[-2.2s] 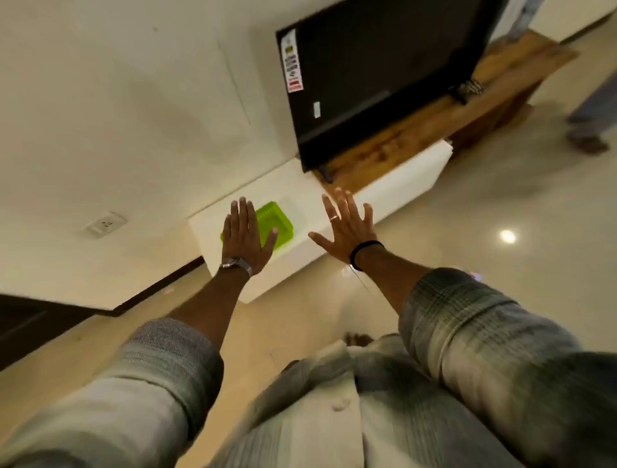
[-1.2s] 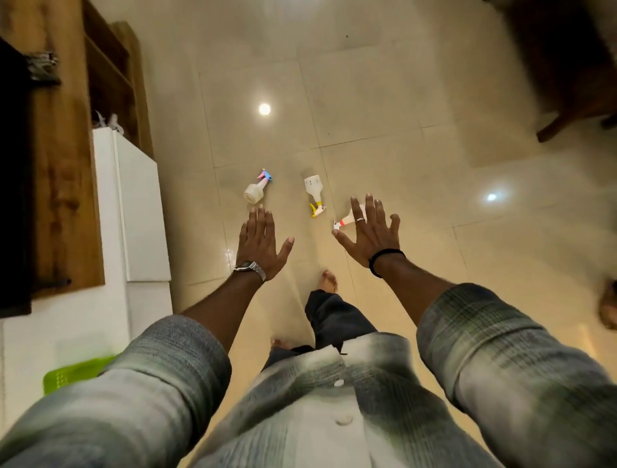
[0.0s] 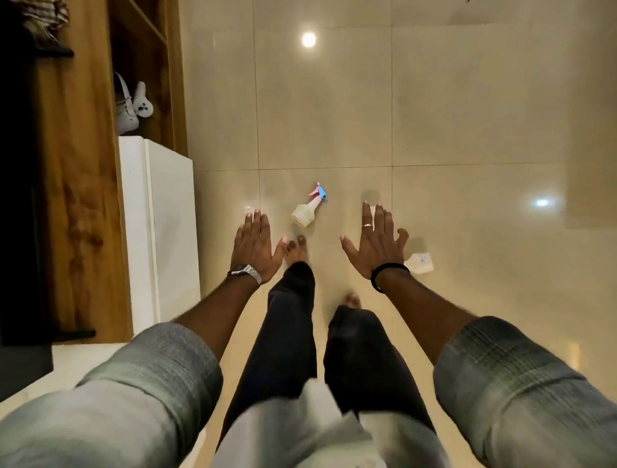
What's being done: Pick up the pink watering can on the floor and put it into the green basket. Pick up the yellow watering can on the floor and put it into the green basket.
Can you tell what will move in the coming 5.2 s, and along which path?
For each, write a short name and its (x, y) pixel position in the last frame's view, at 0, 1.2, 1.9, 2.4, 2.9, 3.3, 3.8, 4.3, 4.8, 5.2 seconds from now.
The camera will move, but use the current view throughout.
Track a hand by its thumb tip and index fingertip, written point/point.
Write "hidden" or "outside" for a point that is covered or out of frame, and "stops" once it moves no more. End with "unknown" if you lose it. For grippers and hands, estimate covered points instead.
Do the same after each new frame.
spray bottle with pink and blue nozzle: (308, 210) (310, 205) (317, 180) (274, 246) (218, 394) outside outside outside stops
left hand: (282, 239)/(262, 214) (303, 204)/(300, 203) (304, 188)/(301, 181) (268, 262)/(260, 248) (217, 425)/(202, 414) outside outside outside outside (211, 448)/(189, 448)
right hand: (345, 236)/(368, 205) (308, 203)/(308, 214) (311, 188)/(314, 185) (276, 258)/(278, 239) (228, 409)/(216, 388) outside outside outside outside (216, 432)/(198, 413)

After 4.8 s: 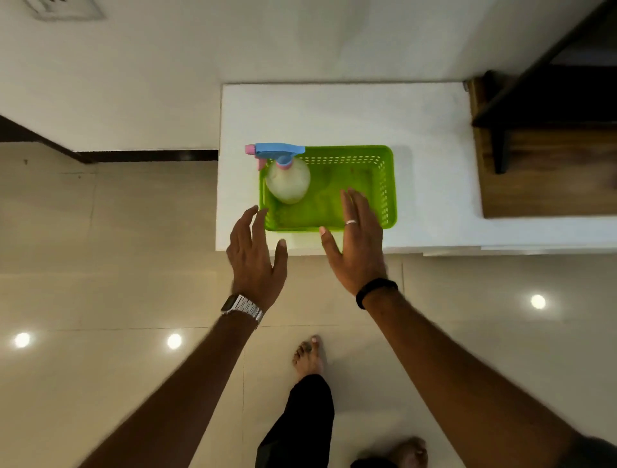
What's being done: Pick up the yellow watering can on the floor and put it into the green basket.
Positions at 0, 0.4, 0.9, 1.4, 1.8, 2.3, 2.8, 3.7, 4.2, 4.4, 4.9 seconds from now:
spray bottle with yellow and white nozzle: outside outside outside outside outside outside outside outside outside (575, 453) (413, 233)
left hand: (279, 241)/(262, 211) (359, 333)/(352, 296) (487, 454)/(482, 412) outside outside outside/(552, 466) outside outside outside outside/(553, 423) (400, 258)/(374, 212)
right hand: (325, 228)/(347, 195) (402, 352)/(419, 318) outside outside outside outside outside outside outside (560, 461)/(551, 439) (397, 240)/(405, 221)

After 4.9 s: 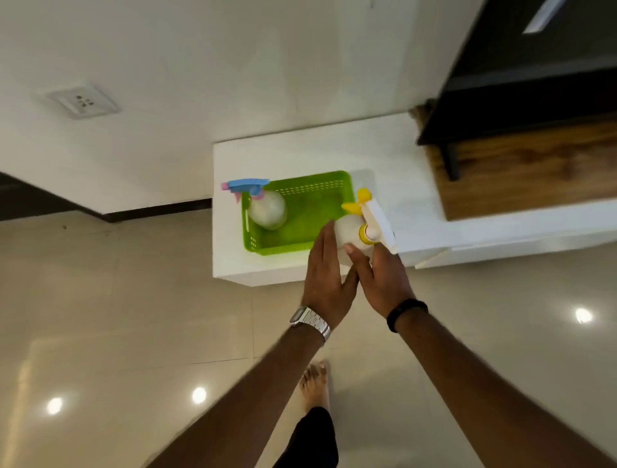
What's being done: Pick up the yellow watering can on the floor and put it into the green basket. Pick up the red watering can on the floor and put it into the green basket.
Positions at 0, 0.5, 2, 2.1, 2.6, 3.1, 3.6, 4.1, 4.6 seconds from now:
spray bottle with yellow and white nozzle: (358, 234) (310, 196) (304, 198) stops
left hand: (353, 258)/(327, 223) (309, 226)/(288, 207) (457, 395)/(447, 366) (496, 427)/(486, 395) outside outside outside outside outside
right hand: (345, 242)/(357, 228) (300, 198)/(312, 192) (508, 460)/(521, 434) outside outside outside outside outside outside

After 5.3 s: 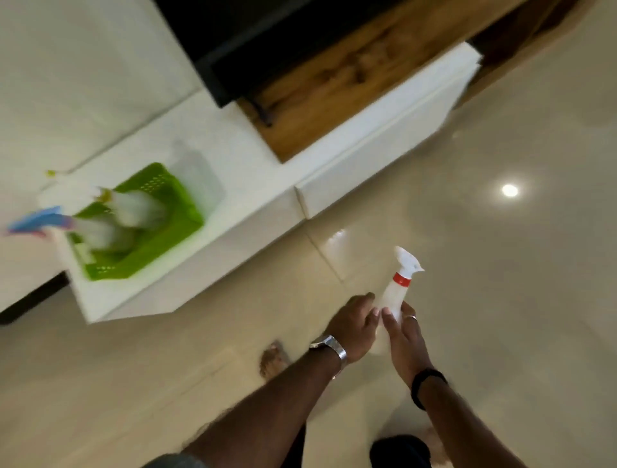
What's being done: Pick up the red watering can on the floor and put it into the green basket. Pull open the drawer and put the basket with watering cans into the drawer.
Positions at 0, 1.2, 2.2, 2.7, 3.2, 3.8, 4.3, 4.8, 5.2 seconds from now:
white spray bottle with red collar: (392, 299) (159, 204) (169, 213) stops
white drawer: (207, 259) (207, 259) (207, 259) (220, 260) (236, 262) (232, 273) (240, 295) (244, 313) (242, 318)
left hand: (375, 307)/(370, 292) (147, 234)/(145, 210) (106, 327)/(113, 324) unknown
right hand: (384, 312)/(384, 302) (150, 213)/(170, 188) (246, 281)/(257, 252) (244, 262)/(249, 232) (236, 279)/(232, 247) (248, 306)/(244, 270) (275, 355)/(269, 314) (297, 395)/(291, 346) (295, 395)/(293, 345)

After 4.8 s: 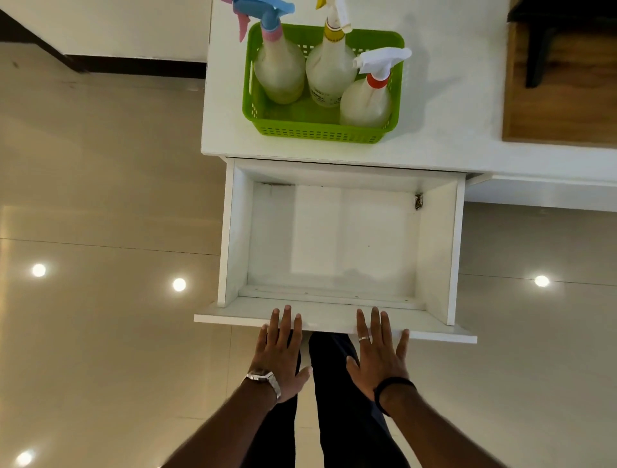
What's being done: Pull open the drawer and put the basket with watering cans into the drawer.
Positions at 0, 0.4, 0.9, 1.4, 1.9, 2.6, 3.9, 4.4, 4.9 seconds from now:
spray bottle with pink and blue nozzle: (279, 62) (279, 62) (279, 62) (279, 62) (272, 124) (275, 238) (258, 248) stops
spray bottle with yellow and white nozzle: (331, 64) (331, 64) (331, 64) (331, 64) (323, 120) (304, 236) (274, 221) stops
white spray bottle with red collar: (367, 98) (367, 98) (367, 98) (367, 98) (358, 160) (328, 260) (298, 245) stops
green plastic basket: (323, 84) (323, 84) (323, 84) (322, 85) (313, 140) (299, 246) (270, 230) stops
white drawer: (337, 247) (334, 251) (329, 236) (329, 236) (329, 236) (329, 236) (329, 236) (332, 234) (337, 215)
left hand: (311, 362)/(297, 312) (312, 369)/(297, 313) (233, 168)/(234, 168) (235, 64)/(262, 86) (240, 136)/(264, 144) (251, 238)/(260, 247) (251, 331)/(269, 330) (235, 305)/(262, 309) (229, 261)/(261, 262)
right hand: (346, 353)/(367, 310) (345, 352)/(370, 311) (389, 183)/(404, 171) (400, 92)/(388, 98) (386, 157)/(378, 155) (359, 252)/(351, 247) (358, 276)/(353, 269) (402, 330)/(381, 328) (415, 281)/(395, 289)

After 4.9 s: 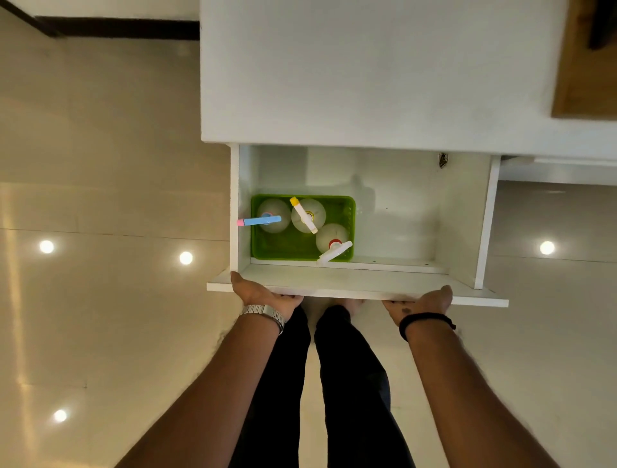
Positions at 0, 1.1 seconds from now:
white drawer: (359, 214) (362, 151)
left hand: (240, 263)/(274, 261) (235, 130)/(286, 139)
right hand: (440, 279)/(416, 284) (462, 131)/(426, 141)

